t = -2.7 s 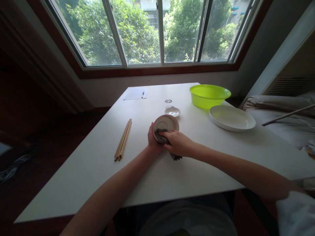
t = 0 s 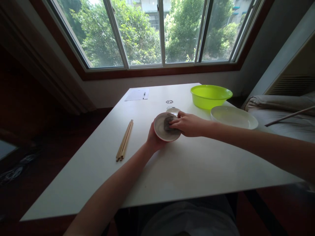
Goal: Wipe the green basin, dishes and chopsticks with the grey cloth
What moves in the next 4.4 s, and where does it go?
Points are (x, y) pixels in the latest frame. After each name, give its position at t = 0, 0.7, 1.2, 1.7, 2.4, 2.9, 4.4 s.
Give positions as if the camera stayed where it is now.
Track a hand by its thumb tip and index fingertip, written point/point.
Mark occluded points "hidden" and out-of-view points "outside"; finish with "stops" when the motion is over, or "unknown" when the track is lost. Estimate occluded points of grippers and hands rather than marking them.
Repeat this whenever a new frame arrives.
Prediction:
small white bowl with floral pattern: (167, 127) (175, 136) (162, 126) (166, 128) stops
grey cloth: (170, 123) (168, 127) (177, 126) (172, 122) (169, 132) hidden (166, 130)
left hand: (160, 119)/(171, 117) (169, 124)/(180, 128) (154, 120)/(165, 118) (156, 119)/(166, 115) (156, 119)/(168, 117) stops
right hand: (178, 128)/(172, 129) (171, 131)/(177, 139) (177, 127)/(169, 126) (169, 120)/(165, 116) (162, 126)/(161, 127) unknown

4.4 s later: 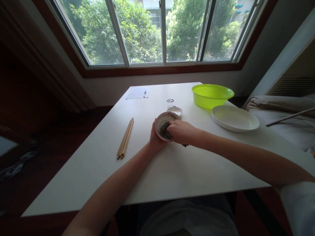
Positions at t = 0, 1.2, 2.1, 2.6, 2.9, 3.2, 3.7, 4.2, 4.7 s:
small white bowl with floral pattern: (168, 127) (166, 123) (173, 124) (178, 123) (177, 125) (172, 122) (170, 121) (175, 121) (176, 122)
grey cloth: (166, 130) (191, 125) (205, 126) (200, 125) (198, 125) (196, 124) (194, 124) (193, 126) (192, 126)
left hand: (158, 118)/(169, 117) (155, 117)/(164, 116) (162, 118)/(173, 119) (165, 117)/(175, 118) (165, 117)/(178, 120) (159, 116)/(171, 116) (158, 117)/(166, 115) (163, 118)/(170, 115) (165, 119)/(170, 116)
right hand: (172, 136)/(170, 137) (195, 128)/(191, 123) (186, 130)/(182, 129) (195, 119)/(191, 117) (192, 119)/(188, 117) (191, 126)/(189, 116) (192, 123)/(189, 115) (191, 127)/(190, 111) (191, 129)/(190, 111)

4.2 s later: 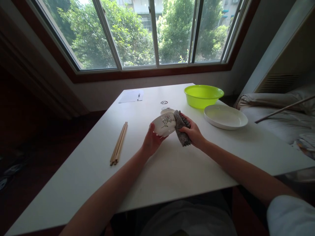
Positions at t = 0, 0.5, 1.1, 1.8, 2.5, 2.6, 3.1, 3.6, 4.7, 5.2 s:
grey cloth: (182, 128) (181, 128) (167, 124) (168, 125) (166, 125) (167, 125) (181, 128) (176, 127) (177, 128) (174, 128)
left hand: (153, 122)/(161, 118) (155, 123)/(161, 120) (160, 125)/(161, 123) (157, 123)/(162, 125) (156, 123)/(161, 125) (155, 123)/(162, 124) (152, 122)/(162, 122) (157, 126)/(153, 125) (151, 120)/(160, 118) (150, 120)/(160, 119)
right hand: (180, 129)/(179, 113) (180, 131)/(179, 114) (177, 138)/(164, 127) (177, 137)/(164, 126) (174, 139)/(163, 129) (175, 138)/(164, 128) (181, 129)/(179, 113) (178, 134)/(174, 117) (177, 132)/(180, 114) (176, 136)/(173, 119)

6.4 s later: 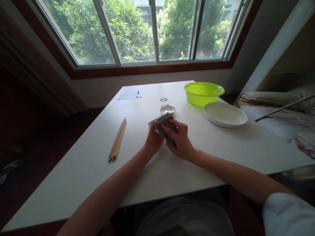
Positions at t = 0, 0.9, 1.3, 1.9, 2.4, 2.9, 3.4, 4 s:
grey cloth: (166, 127) (172, 125) (169, 125) (175, 130) (176, 125) (175, 123) stops
left hand: (155, 120)/(161, 118) (152, 118)/(157, 116) (153, 119)/(156, 116) (151, 118)/(156, 116) (146, 116)/(155, 115) (158, 120)/(156, 118) (160, 121)/(156, 119) (160, 122)/(158, 119)
right hand: (168, 139)/(161, 125) (170, 134)/(171, 115) (170, 137)/(166, 120) (174, 127)/(176, 111) (174, 127)/(178, 111) (175, 129)/(175, 111) (174, 132)/(171, 114) (176, 132)/(172, 116)

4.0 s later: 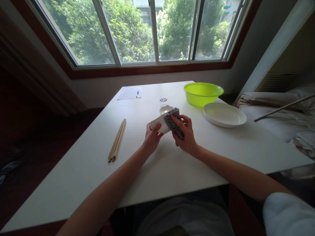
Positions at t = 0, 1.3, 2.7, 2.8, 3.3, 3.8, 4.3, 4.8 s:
small white bowl with floral pattern: (163, 123) (157, 120) (156, 119) (156, 117) (155, 115) (157, 119) (156, 119) (153, 120)
grey cloth: (174, 123) (173, 125) (164, 128) (162, 127) (164, 126) (169, 124) (176, 128) (170, 131)
left hand: (160, 122)/(157, 119) (145, 118)/(154, 114) (146, 117)/(156, 115) (147, 116)/(156, 115) (150, 115)/(153, 119) (152, 117)/(153, 125) (145, 115)/(151, 114) (143, 118)/(151, 115)
right hand: (175, 132)/(171, 116) (174, 132)/(171, 116) (169, 138)/(157, 127) (169, 137)/(156, 127) (172, 135)/(160, 123) (175, 132)/(166, 118) (177, 130)/(172, 117) (173, 137)/(165, 125)

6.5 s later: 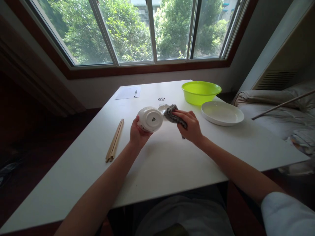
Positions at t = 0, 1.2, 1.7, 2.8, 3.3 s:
small white bowl with floral pattern: (150, 119) (159, 121) (160, 120) (164, 115) (164, 117)
grey cloth: (175, 116) (181, 126) (181, 126) hidden hidden
left hand: (140, 115)/(146, 114) (146, 114)/(158, 112) (147, 115)/(160, 116) (156, 119)/(154, 115) (159, 122)/(151, 114)
right hand: (179, 123)/(172, 114) (169, 131)/(171, 118) (170, 127)/(172, 111) (177, 114)/(174, 116) (178, 113)/(172, 115)

